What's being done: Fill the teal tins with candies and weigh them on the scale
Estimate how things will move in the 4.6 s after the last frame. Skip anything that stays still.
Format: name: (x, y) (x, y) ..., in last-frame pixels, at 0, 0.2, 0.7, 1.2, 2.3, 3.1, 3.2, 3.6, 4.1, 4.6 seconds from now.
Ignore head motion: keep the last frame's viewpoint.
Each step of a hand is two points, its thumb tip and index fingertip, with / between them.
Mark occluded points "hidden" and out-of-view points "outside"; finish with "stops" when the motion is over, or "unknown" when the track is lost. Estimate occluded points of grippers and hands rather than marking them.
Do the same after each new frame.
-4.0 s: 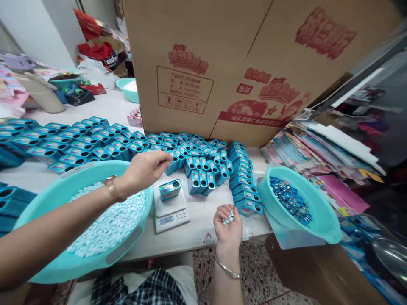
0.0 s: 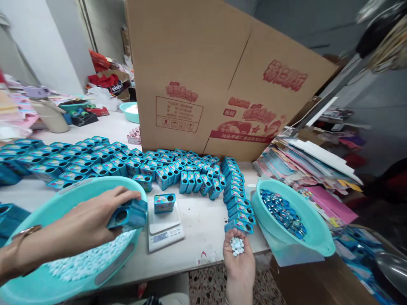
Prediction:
handful of pale blue candies: (237, 246) (227, 238) (198, 206) (184, 189) (187, 192) (205, 201) (209, 201) (215, 206) (226, 218) (202, 210)
teal tin: (165, 202) (165, 202) (165, 202) (169, 199) hidden (165, 199) (165, 199) (165, 199) (172, 199) (163, 198)
pair of teal tins: (129, 215) (115, 218) (113, 221) stops
left hand: (124, 223)/(142, 199) (105, 224)/(127, 203) (125, 222)/(127, 190) (170, 206)/(175, 190) (176, 188)/(177, 189) (173, 184)/(175, 184) (171, 174)/(172, 175) (169, 183)/(169, 177) (177, 203)/(179, 190) (197, 205)/(195, 207)
right hand: (243, 235)/(244, 234) (231, 225)/(232, 227) (201, 196)/(200, 198) (191, 177)/(187, 180) (194, 181)/(193, 184) (213, 191)/(211, 194) (217, 193)/(216, 196) (223, 197)/(223, 200) (234, 207)/(233, 210) (208, 200)/(206, 199)

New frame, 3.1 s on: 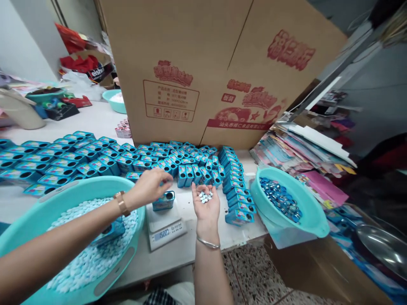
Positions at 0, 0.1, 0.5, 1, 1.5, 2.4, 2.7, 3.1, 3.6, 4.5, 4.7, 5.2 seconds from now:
handful of pale blue candies: (205, 197) (210, 197) (217, 202) (229, 213) (203, 208) (228, 217) (271, 249) (286, 263) (283, 259) (254, 240) (247, 237) (239, 230)
teal tin: (164, 201) (164, 201) (164, 201) (171, 199) (160, 200) (167, 197) (202, 203) (229, 201) (222, 206) stops
teal tin: hidden hidden hidden hidden hidden hidden hidden hidden (217, 179) (175, 200) (168, 202) (167, 200)
teal tin: hidden hidden hidden hidden hidden hidden hidden hidden hidden (172, 213) (167, 213) (164, 215)
left hand: (170, 182)/(172, 182) (167, 172)/(168, 173) (165, 182)/(165, 175) (176, 202)/(177, 187) (198, 204)/(196, 205) (169, 201)/(172, 187) (205, 209)/(206, 199) (230, 203)/(232, 191) (214, 179)/(229, 174) (174, 213)/(174, 197) (164, 216)/(169, 199) (158, 218)/(170, 205)
right hand: (213, 186)/(212, 189) (218, 187)/(217, 191) (224, 191)/(224, 195) (236, 201)/(236, 205) (210, 196)/(208, 196) (236, 209)/(236, 210) (276, 240)/(279, 241) (292, 257)/(298, 259) (286, 253)/(294, 254) (259, 232)/(263, 233) (251, 228)/(254, 227) (244, 219)/(245, 219)

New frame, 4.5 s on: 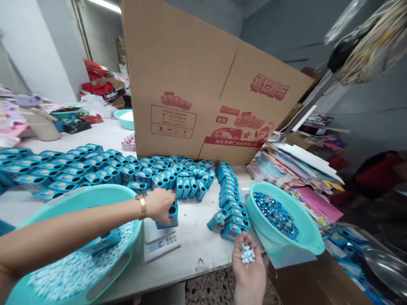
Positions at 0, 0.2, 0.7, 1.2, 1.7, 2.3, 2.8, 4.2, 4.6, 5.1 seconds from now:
handful of pale blue candies: (247, 253) (240, 249) (232, 242) (201, 217) (185, 205) (170, 198) (189, 197) (180, 195) (179, 199) (186, 200)
teal tin: (172, 209) (165, 211) (164, 209) (160, 209) (160, 209) (164, 205) (159, 207) (160, 206) (158, 209) (158, 209)
teal tin: (168, 221) (163, 222) (160, 222) (97, 245) (93, 252) (90, 260) stops
left hand: (170, 220)/(171, 205) (161, 224)/(166, 207) (155, 224)/(167, 212) (89, 254)/(107, 228) unknown
right hand: (252, 245)/(255, 245) (244, 240)/(247, 238) (237, 231)/(238, 231) (205, 205)/(204, 209) (192, 192)/(188, 196) (180, 185)/(175, 188) (194, 187)/(191, 192) (187, 185)/(182, 189) (187, 188)/(184, 192) (192, 192)/(189, 194)

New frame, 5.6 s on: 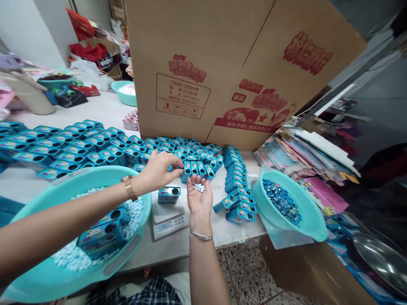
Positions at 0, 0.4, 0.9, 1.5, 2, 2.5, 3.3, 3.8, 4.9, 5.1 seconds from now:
handful of pale blue candies: (200, 187) (195, 188) (210, 195) (264, 235) (264, 235) (266, 236) (237, 217) (213, 203) (202, 193) (204, 193)
teal tin: (169, 195) (169, 195) (173, 193) (230, 187) (231, 194) (222, 199) stops
teal tin: hidden hidden hidden hidden hidden (208, 175) (172, 198) (167, 199) (172, 200) (171, 199)
left hand: (182, 171)/(182, 171) (184, 182)/(185, 181) (172, 198)/(178, 185) (229, 190)/(228, 189) (230, 209)/(232, 193) (212, 176)/(222, 171) (173, 205)/(172, 210) (161, 195)/(172, 182) (169, 207)/(170, 196) (169, 212)/(170, 192)
right hand: (206, 180)/(204, 181) (202, 180)/(199, 181) (218, 189)/(216, 189) (272, 229)/(271, 229) (272, 229)/(270, 229) (275, 230)/(273, 232) (244, 209)/(242, 210) (218, 194)/(217, 196) (207, 185)/(205, 186) (209, 185)/(208, 186)

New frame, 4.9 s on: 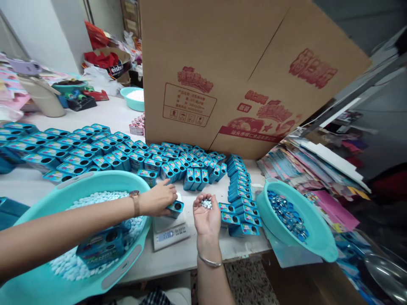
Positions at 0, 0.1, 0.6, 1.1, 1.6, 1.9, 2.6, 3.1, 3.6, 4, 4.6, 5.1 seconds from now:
handful of pale blue candies: (206, 203) (208, 203) (211, 205) (209, 204) (217, 211) (261, 235) (263, 240) (264, 244) (249, 233) (230, 220) (205, 201) (207, 209)
teal tin: (174, 208) (174, 207) (173, 206) (174, 207) (177, 205) (218, 187) (222, 201) stops
teal tin: hidden hidden hidden hidden hidden hidden hidden (220, 187) (176, 204) (172, 206) (177, 204) (186, 199)
left hand: (171, 215)/(173, 204) (171, 220)/(173, 200) (173, 218)/(182, 187) (171, 217)/(180, 190) (174, 208)/(178, 201) (218, 190)/(218, 184) (202, 181)/(213, 179) (218, 188)/(220, 185) (182, 209)/(184, 186) (172, 208)/(174, 179) (178, 216)/(181, 194) (181, 205)/(187, 194)
right hand: (212, 194)/(210, 196) (214, 195)/(212, 196) (218, 196)/(216, 198) (214, 197)/(212, 198) (225, 203)/(224, 204) (269, 228)/(269, 229) (270, 234)/(270, 234) (271, 238)/(272, 238) (256, 227)/(256, 228) (238, 212)/(236, 213) (213, 193)/(209, 194) (215, 200)/(211, 202)

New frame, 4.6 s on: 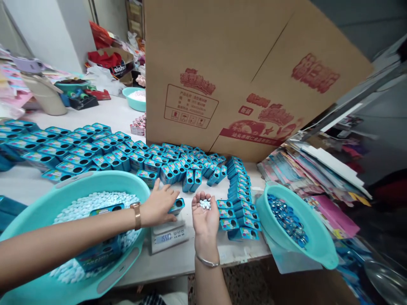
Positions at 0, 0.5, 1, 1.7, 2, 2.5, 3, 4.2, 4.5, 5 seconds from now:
handful of pale blue candies: (205, 203) (206, 212) (211, 211) (212, 211) (210, 214) (250, 222) (269, 245) (249, 240) (238, 233) (216, 211)
teal tin: (176, 206) (186, 201) (200, 208) (205, 215) (208, 216) (214, 194) (226, 193) (223, 198) stops
teal tin: hidden hidden hidden hidden hidden hidden hidden (185, 204) (169, 206) (169, 206)
left hand: (177, 219)/(180, 196) (180, 207)/(187, 196) (188, 209)/(198, 206) (193, 212)/(203, 211) (196, 212)/(207, 212) (214, 197)/(215, 186) (223, 191)/(225, 187) (192, 211)/(185, 204) (184, 211)/(181, 180) (172, 213)/(171, 175)
right hand: (212, 196)/(209, 197) (214, 203)/(210, 205) (219, 205)/(217, 206) (219, 204)/(218, 206) (218, 205)/(216, 206) (258, 215)/(255, 217) (277, 237)/(276, 239) (257, 229)/(256, 232) (245, 222)/(244, 224) (222, 201)/(220, 203)

